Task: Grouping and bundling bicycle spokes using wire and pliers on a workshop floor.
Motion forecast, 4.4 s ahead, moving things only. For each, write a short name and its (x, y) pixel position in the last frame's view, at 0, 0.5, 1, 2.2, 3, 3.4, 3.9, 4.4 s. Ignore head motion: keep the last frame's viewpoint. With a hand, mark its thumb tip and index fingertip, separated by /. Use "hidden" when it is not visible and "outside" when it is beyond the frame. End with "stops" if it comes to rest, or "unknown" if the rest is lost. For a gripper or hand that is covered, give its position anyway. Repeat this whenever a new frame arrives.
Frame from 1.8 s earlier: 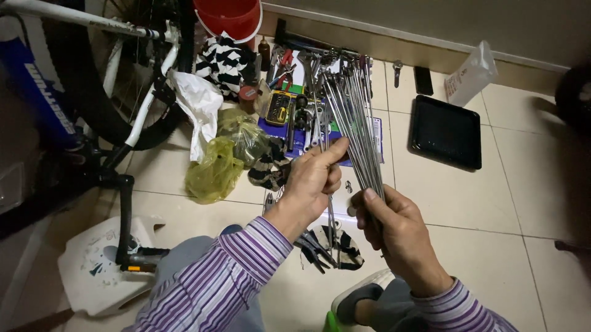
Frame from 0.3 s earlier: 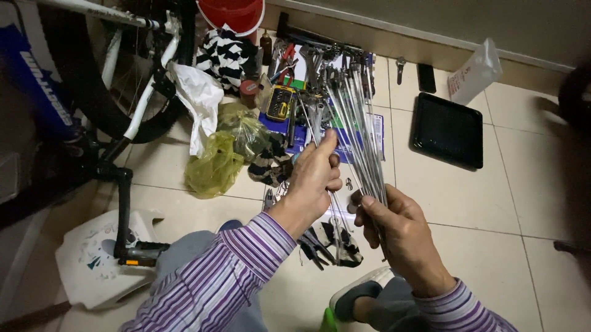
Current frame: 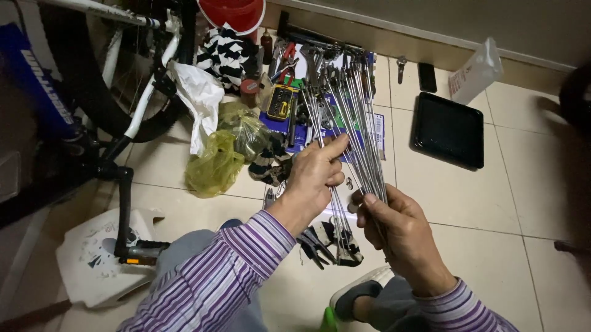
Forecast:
bundle of silver bicycle spokes: (367, 159) (377, 159) (381, 159) (371, 157) (369, 155) (374, 155) (369, 156) (377, 154)
left hand: (341, 139)/(342, 143) (343, 140)/(336, 143) (338, 141)/(338, 143) (335, 140)/(345, 159) (332, 140)/(347, 146) (331, 141)/(346, 146) (348, 150)/(349, 150) (332, 145)/(347, 150)
right hand: (371, 195)/(355, 198) (370, 193)/(361, 199) (376, 190)/(369, 196) (363, 197)/(361, 195) (367, 193)/(358, 189) (369, 190)/(364, 187) (369, 192)/(360, 188) (372, 190)/(368, 189)

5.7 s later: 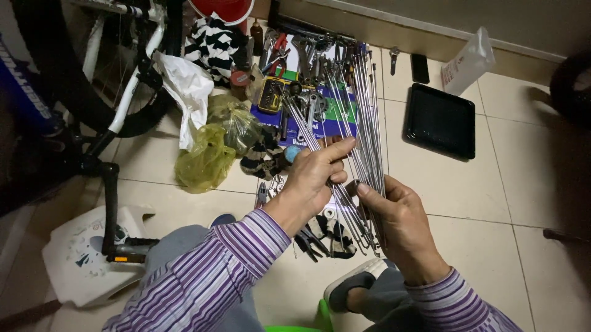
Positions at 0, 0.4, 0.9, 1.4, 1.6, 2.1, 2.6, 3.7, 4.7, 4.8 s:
bundle of silver bicycle spokes: (368, 151) (368, 150) (371, 154) (367, 153) (364, 152) (368, 151) (381, 150) (366, 149) (358, 155) (360, 156)
left hand: (358, 137)/(338, 145) (353, 140)/(337, 146) (337, 142)/(337, 148) (320, 133)/(331, 143) (341, 135)/(326, 150) (345, 136)/(332, 145) (338, 133)/(334, 144) (333, 134)/(339, 143) (344, 136)/(332, 147) (350, 135)/(331, 148)
right hand: (359, 186)/(359, 186) (365, 181)/(358, 182) (361, 181)/(361, 184) (355, 186)/(356, 188) (351, 188)/(353, 189) (357, 182)/(354, 187) (366, 177)/(363, 186) (365, 176)/(353, 190) (358, 185)/(356, 180) (359, 190)/(359, 186)

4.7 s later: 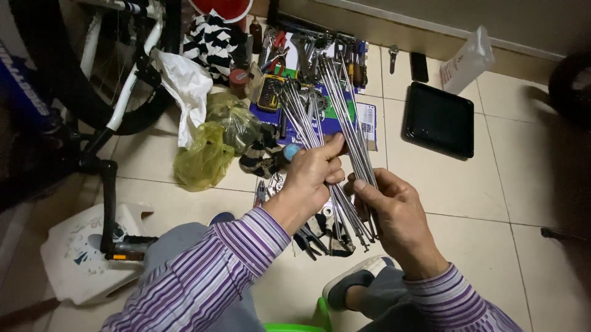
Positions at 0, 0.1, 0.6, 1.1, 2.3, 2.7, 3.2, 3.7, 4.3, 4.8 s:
left hand: (342, 132)/(331, 143) (349, 131)/(329, 144) (343, 133)/(329, 146) (316, 132)/(323, 140) (331, 127)/(333, 147) (348, 130)/(337, 145) (347, 138)/(332, 149) (325, 140)/(335, 143) (342, 126)/(332, 144) (325, 133)/(332, 141)
right hand: (357, 181)/(355, 176) (358, 186)/(358, 182) (359, 180)/(356, 187) (360, 175)/(359, 177) (356, 184)/(353, 188) (355, 184)/(351, 188) (360, 182)/(355, 188) (357, 183)/(352, 187) stops

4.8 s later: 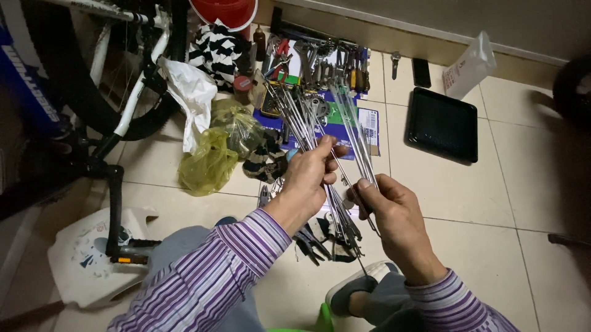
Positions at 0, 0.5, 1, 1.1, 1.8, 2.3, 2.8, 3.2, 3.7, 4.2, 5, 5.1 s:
bundle of silver bicycle spokes: (361, 159) (353, 164) (361, 161) (363, 162) (370, 163) (374, 160) (374, 154) (366, 153) (368, 158) (360, 160) stops
bundle of silver bicycle spokes: (319, 167) (321, 165) (323, 167) (323, 168) (318, 166) (320, 165) (316, 164) (319, 165) (317, 161) (308, 156) stops
left hand: (327, 135)/(333, 142) (335, 133)/(330, 151) (342, 138)/(347, 146) (344, 139)/(346, 147) (342, 134)/(332, 143) (339, 135)/(334, 144) (321, 127)/(330, 139) (337, 130)/(335, 145) (337, 124)/(340, 135) (323, 120)/(324, 132) (334, 129)/(332, 134) (333, 127)/(331, 133)
right hand: (359, 178)/(352, 191) (353, 188)/(349, 199) (367, 188)/(352, 200) (368, 188)/(352, 200) (359, 187)/(361, 190) (368, 178)/(361, 187) (370, 177)/(363, 184) (365, 187)/(361, 187) (366, 187)/(358, 182) (370, 186)/(353, 182) (359, 193)/(350, 181) (360, 192)/(350, 181)

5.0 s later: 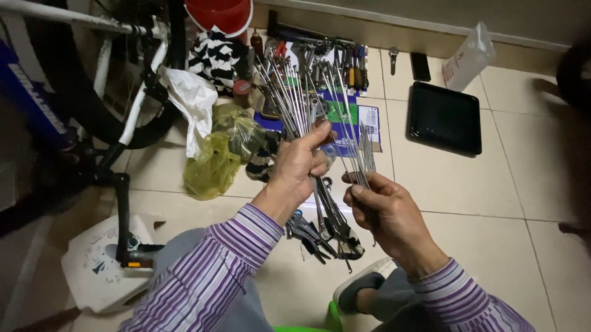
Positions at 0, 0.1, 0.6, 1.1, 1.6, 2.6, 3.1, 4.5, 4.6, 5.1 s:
left hand: (327, 126)/(326, 132) (326, 125)/(325, 131) (329, 127)/(335, 133) (331, 131)/(337, 134) (334, 131)/(341, 132) (319, 127)/(332, 137) (308, 127)/(321, 136) (335, 132)/(334, 134) (335, 131)/(337, 135) (311, 129)/(326, 137)

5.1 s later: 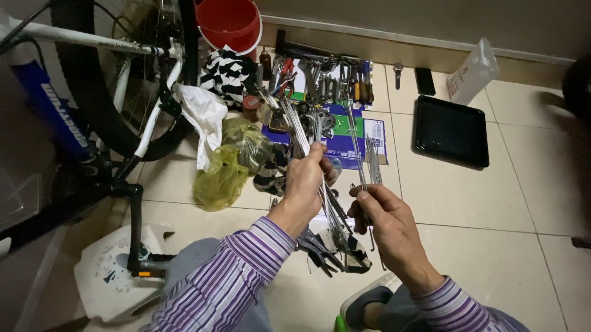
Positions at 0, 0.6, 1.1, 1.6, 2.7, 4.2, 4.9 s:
bundle of silver bicycle spokes: (360, 173) (345, 176) (346, 181) (351, 183) (342, 182) hidden hidden
bundle of silver bicycle spokes: (313, 172) (313, 173) (307, 164) (300, 155) (292, 158) (309, 169) (294, 147)
left hand: (316, 144)/(331, 151) (330, 144)/(340, 158) (320, 129)/(327, 145) (315, 121)/(321, 130) (309, 125)/(312, 139) (319, 134)/(327, 138) (279, 115)/(298, 124)
right hand: (363, 195)/(349, 195) (354, 195)/(338, 195) (350, 195)/(340, 189) (360, 202)/(349, 197) (363, 202)/(352, 190) (332, 221)/(328, 200) (394, 178)/(360, 191)

